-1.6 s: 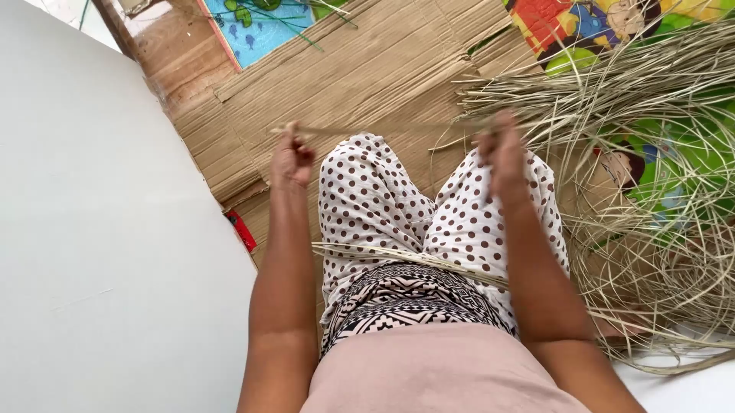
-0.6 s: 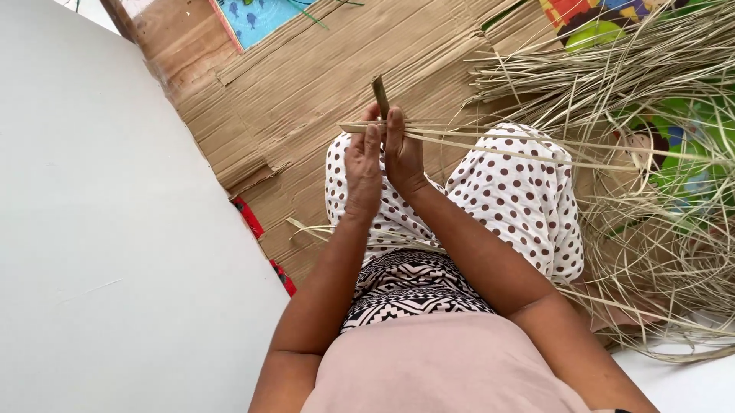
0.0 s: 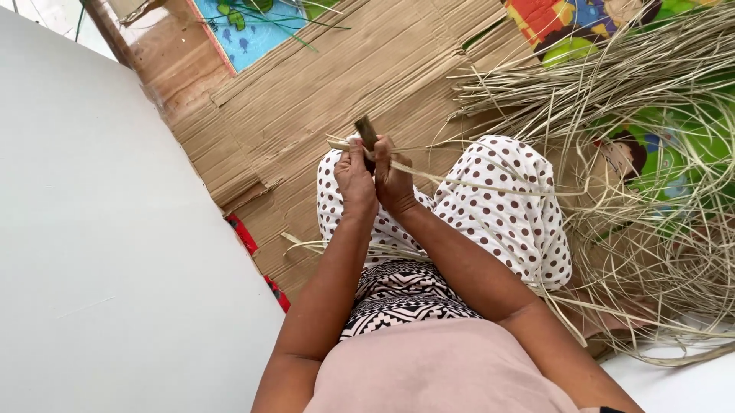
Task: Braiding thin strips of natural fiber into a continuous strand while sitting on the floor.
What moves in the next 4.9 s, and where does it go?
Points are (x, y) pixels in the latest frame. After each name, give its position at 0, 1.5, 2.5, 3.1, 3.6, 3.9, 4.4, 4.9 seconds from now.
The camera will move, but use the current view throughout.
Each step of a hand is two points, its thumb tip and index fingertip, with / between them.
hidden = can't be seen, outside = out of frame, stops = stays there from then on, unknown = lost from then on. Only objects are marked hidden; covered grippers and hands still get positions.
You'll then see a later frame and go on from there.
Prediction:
flat bamboo scraper stick: (371, 143) (385, 168) (451, 169) (415, 168) (412, 154) (401, 152) (432, 181) (395, 158)
small bunch of pale fiber strips: (413, 170) (354, 192) (407, 162) (402, 174) (397, 179) (404, 171) (402, 182) (395, 173)
left hand: (355, 133)/(366, 145) (302, 156)/(272, 147) (370, 172)/(364, 184) (384, 176)/(377, 188) (382, 171)/(384, 144) (407, 177)/(402, 186) (375, 190)/(378, 207) (389, 171)/(389, 184)
right hand: (376, 142)/(365, 152) (395, 162)/(387, 194) (480, 123)/(445, 157) (420, 141)/(408, 179) (422, 151)/(407, 176) (409, 154)/(402, 171) (435, 140)/(425, 173) (409, 166)/(397, 195)

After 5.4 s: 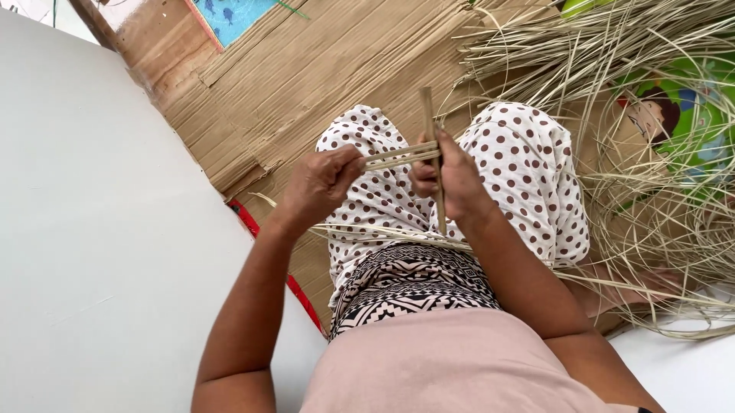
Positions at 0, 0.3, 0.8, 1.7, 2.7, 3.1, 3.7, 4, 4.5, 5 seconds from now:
flat bamboo scraper stick: (435, 161) (433, 141) (405, 142) (446, 158) (454, 160) (416, 133) (432, 164) (437, 169) (411, 132) (437, 157)
small bunch of pale fiber strips: (396, 157) (380, 152) (411, 166) (396, 154) (401, 158) (411, 158) (403, 159) (383, 163) (411, 150) (395, 154)
left hand: (360, 162)/(355, 177) (324, 145)/(320, 144) (412, 162)/(408, 172) (351, 161)/(349, 168) (354, 166)/(351, 182) (408, 150)/(404, 143) (377, 162)/(375, 177) (338, 169)/(338, 182) (414, 153)/(408, 164) (357, 160)/(355, 173)
right hand: (438, 124)/(424, 149) (442, 118)/(423, 150) (414, 142)/(401, 169) (450, 119)/(438, 142) (456, 120)/(448, 147) (423, 133)/(413, 161) (432, 132)/(424, 154) (437, 129)/(429, 153) (423, 136)/(410, 155) (441, 121)/(434, 150)

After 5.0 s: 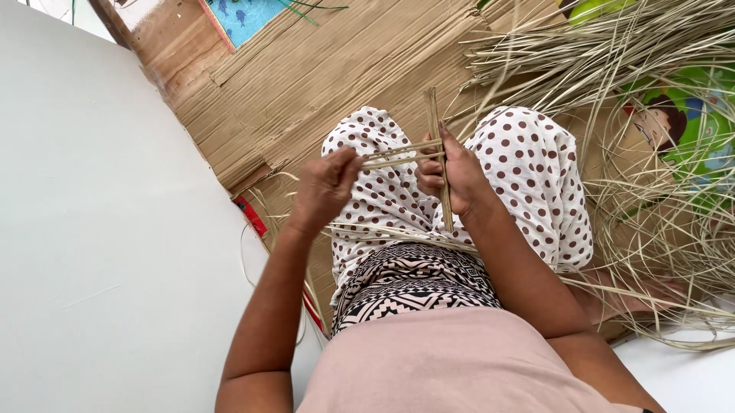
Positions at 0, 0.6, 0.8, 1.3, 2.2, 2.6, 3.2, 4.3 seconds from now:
flat bamboo scraper stick: (440, 158) (466, 151) (465, 149) (501, 121) (439, 89) (408, 113) (404, 123) hidden
small bunch of pale fiber strips: (399, 155) (375, 136) (355, 135) (272, 233) (365, 125) (363, 130) (362, 133) (305, 97)
left hand: (360, 160)/(358, 172) (285, 142)/(283, 149) (252, 135)/(248, 145) (243, 110)/(241, 114) (340, 132)/(348, 148) (350, 134)/(353, 149) (350, 135)/(352, 147) (285, 104)/(304, 117)
right hand: (445, 122)/(437, 151) (475, 110)/(462, 135) (474, 112)/(460, 133) (522, 77)/(492, 108) (417, 92)/(414, 73) (392, 114)/(388, 104) (385, 131)/(392, 124) unknown

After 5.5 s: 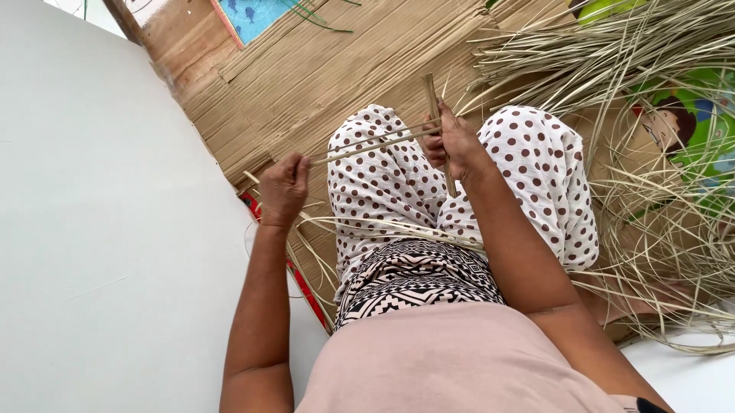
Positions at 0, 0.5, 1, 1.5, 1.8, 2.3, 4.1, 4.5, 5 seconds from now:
flat bamboo scraper stick: (441, 135) (515, 114) (431, 115) (645, 111) (491, 78) (561, 128) hidden (515, 172) (453, 139)
small bunch of pale fiber strips: (370, 142) (368, 125) (392, 118) (233, 77) (386, 51) (405, 10) hidden hidden hidden
small bunch of pale fiber strips: hidden hidden hidden hidden hidden hidden (475, 67) (461, 113) (448, 112)
left hand: (305, 159)/(305, 169) (238, 145)/(239, 156) (387, 120)/(395, 131) (237, 105)/(247, 122) (381, 72)/(383, 64) (398, 61)/(410, 70) (288, 117)/(293, 119) (435, 127)/(446, 143) (424, 130)/(425, 136)
right hand: (442, 96)/(438, 129) (527, 78)/(524, 105) (416, 91)/(400, 99) (644, 48)/(641, 33) (490, 57)/(501, 22) (611, 89)/(589, 88) unknown

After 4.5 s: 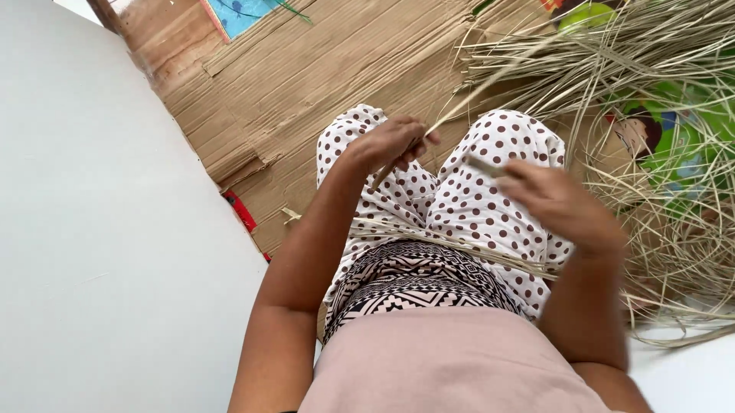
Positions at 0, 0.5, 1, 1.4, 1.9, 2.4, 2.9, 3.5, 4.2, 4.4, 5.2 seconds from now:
flat bamboo scraper stick: (501, 174) (442, 140) (388, 109) (372, 111) (373, 114) (374, 117) (348, 116) (359, 133) (362, 109) (362, 113) (459, 131)
small bunch of pale fiber strips: (450, 115) (438, 113) (420, 105) (406, 137) (398, 132) (406, 125) (396, 124) (406, 132) (395, 130) (393, 125) (384, 124)
left hand: (424, 127)/(434, 144) (414, 130)/(414, 137) (372, 139)/(370, 138) (346, 134)/(347, 121) (364, 136)/(353, 135) (359, 134)/(358, 138) (336, 124)/(341, 134) (330, 98)/(337, 106) (336, 106)/(343, 106) (341, 108)/(348, 112) (288, 103)/(300, 104)
right hand: (502, 183)/(494, 185) (383, 142)/(403, 177) (396, 110)/(380, 126) (385, 110)/(364, 124) (384, 107)/(363, 126) (386, 114)/(360, 129) (367, 115)/(352, 134) (372, 132)/(358, 151) (337, 119)/(358, 112) (357, 110)/(359, 120) (486, 91)/(449, 112)

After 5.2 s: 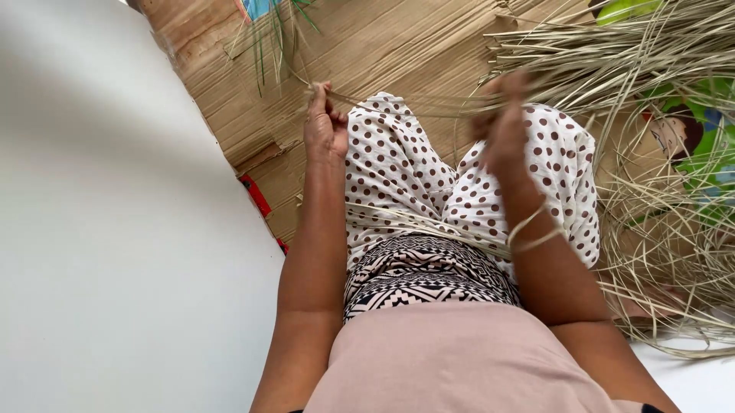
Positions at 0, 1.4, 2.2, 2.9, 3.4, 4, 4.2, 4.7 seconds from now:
flat bamboo scraper stick: (496, 120) (397, 101) (404, 152) (419, 144) (401, 115) (386, 151) (393, 151) (596, 74)
small bunch of pale fiber strips: (413, 110) (423, 117) (394, 142) (410, 128) (429, 135) (409, 165) (383, 161) (308, 73)
left hand: (314, 85)/(325, 86) (383, 102)/(400, 104) (309, 101)/(322, 113) (380, 139)/(397, 122) (384, 127)/(391, 132) (339, 103)/(342, 106) (314, 106)/(314, 109) (336, 64)/(332, 75)
right hand: (531, 77)/(487, 99) (407, 103)/(390, 114) (417, 121)/(394, 137) (434, 114)/(414, 135) (411, 115)/(396, 131) (390, 136)/(373, 162) (407, 140)/(384, 169) (692, 31)/(609, 33)

